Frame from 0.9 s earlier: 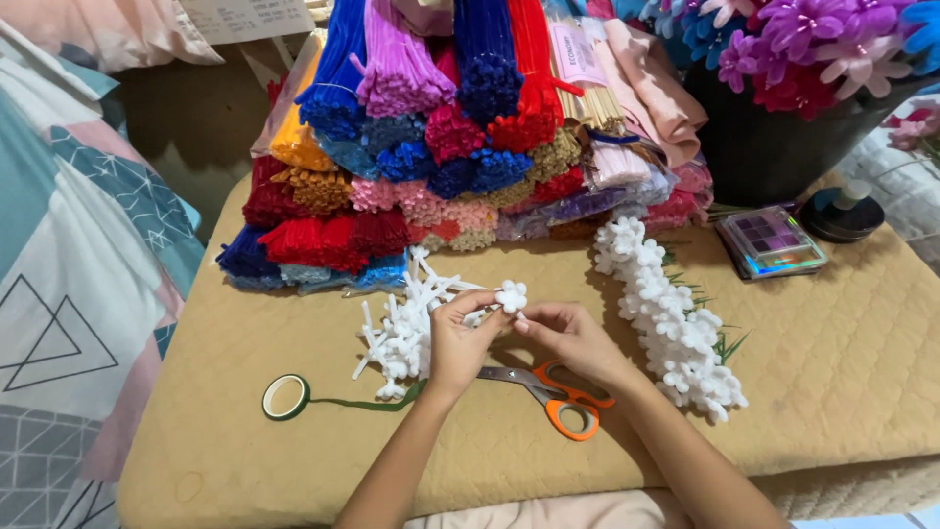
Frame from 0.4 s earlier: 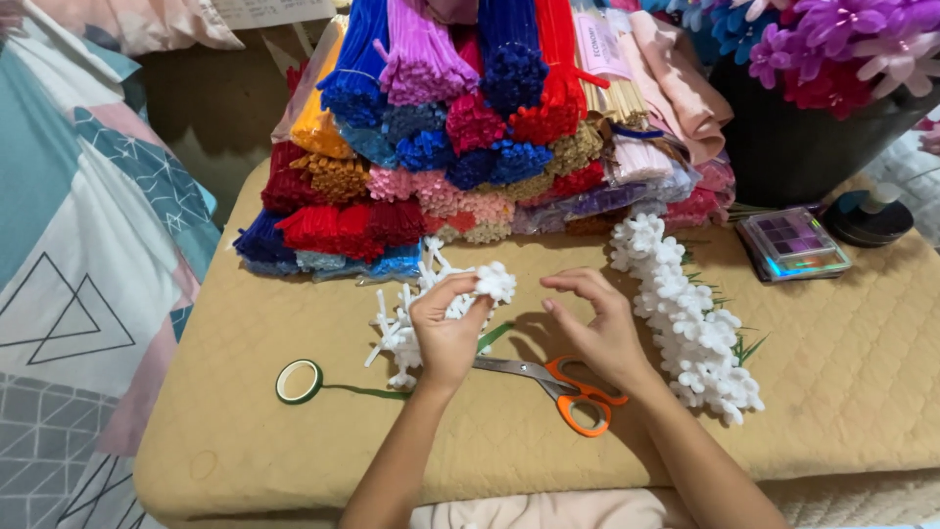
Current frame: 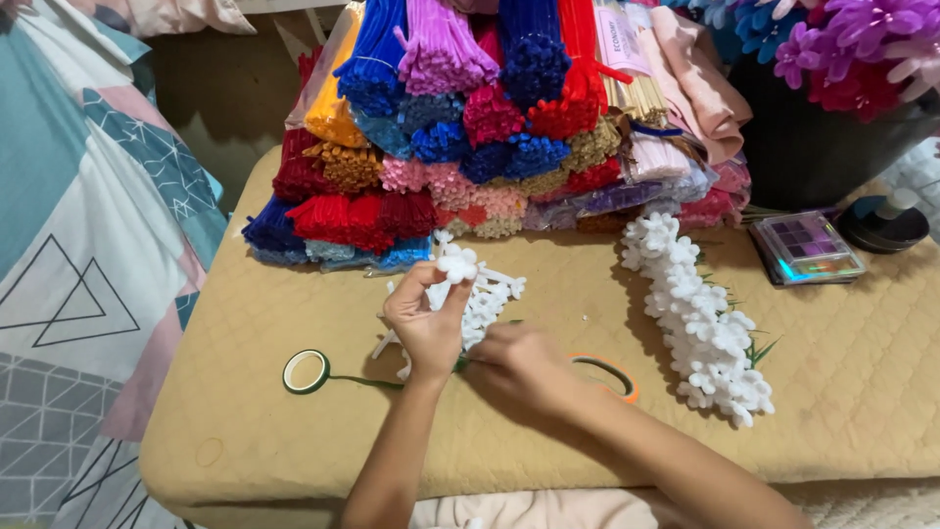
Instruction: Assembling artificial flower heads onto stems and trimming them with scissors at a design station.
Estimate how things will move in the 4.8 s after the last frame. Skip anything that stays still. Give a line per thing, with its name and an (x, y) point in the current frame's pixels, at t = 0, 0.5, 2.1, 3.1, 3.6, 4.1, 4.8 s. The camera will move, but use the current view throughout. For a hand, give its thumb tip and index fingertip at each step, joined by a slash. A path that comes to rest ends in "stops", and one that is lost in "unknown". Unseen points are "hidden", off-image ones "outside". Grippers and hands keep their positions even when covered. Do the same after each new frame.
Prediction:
small white pipe-cleaner flower: (457, 264) (439, 251) (397, 459) (386, 485) (328, 439) (411, 357) (541, 255)
green floral tape roll: (305, 372) (361, 382) (389, 413) (380, 429) (311, 397) (314, 396) (319, 394)
left hand: (470, 273)/(457, 280) (452, 268)/(451, 268) (387, 476)/(380, 471) (374, 492)/(369, 500) (316, 448)/(319, 457) (402, 367)/(418, 361) (539, 278)/(538, 262)
right hand: (466, 366)/(470, 364) (508, 361)/(510, 364) (901, 444)/(849, 356) (603, 338)/(598, 344) unknown

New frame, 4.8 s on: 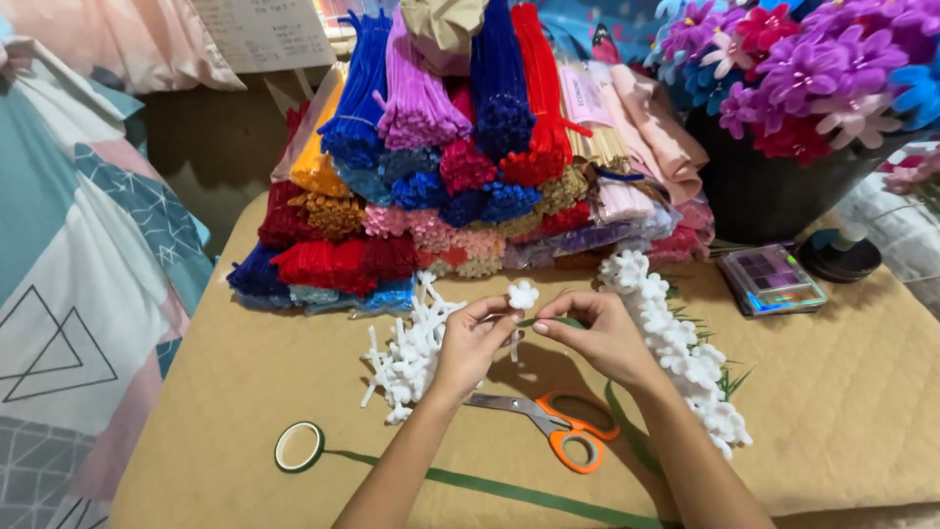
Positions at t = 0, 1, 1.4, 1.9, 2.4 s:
small white pipe-cleaner flower: (521, 295) (496, 294) (513, 305) (532, 314) (513, 303)
left hand: (520, 318)/(519, 302) (510, 306)/(505, 294) (528, 317)/(526, 309) (544, 329)/(546, 325) (518, 319)/(519, 306)
right hand: (530, 325)/(531, 312) (544, 324)/(529, 307) (571, 298)/(568, 274) (576, 298)/(569, 280) (552, 340)/(554, 321)

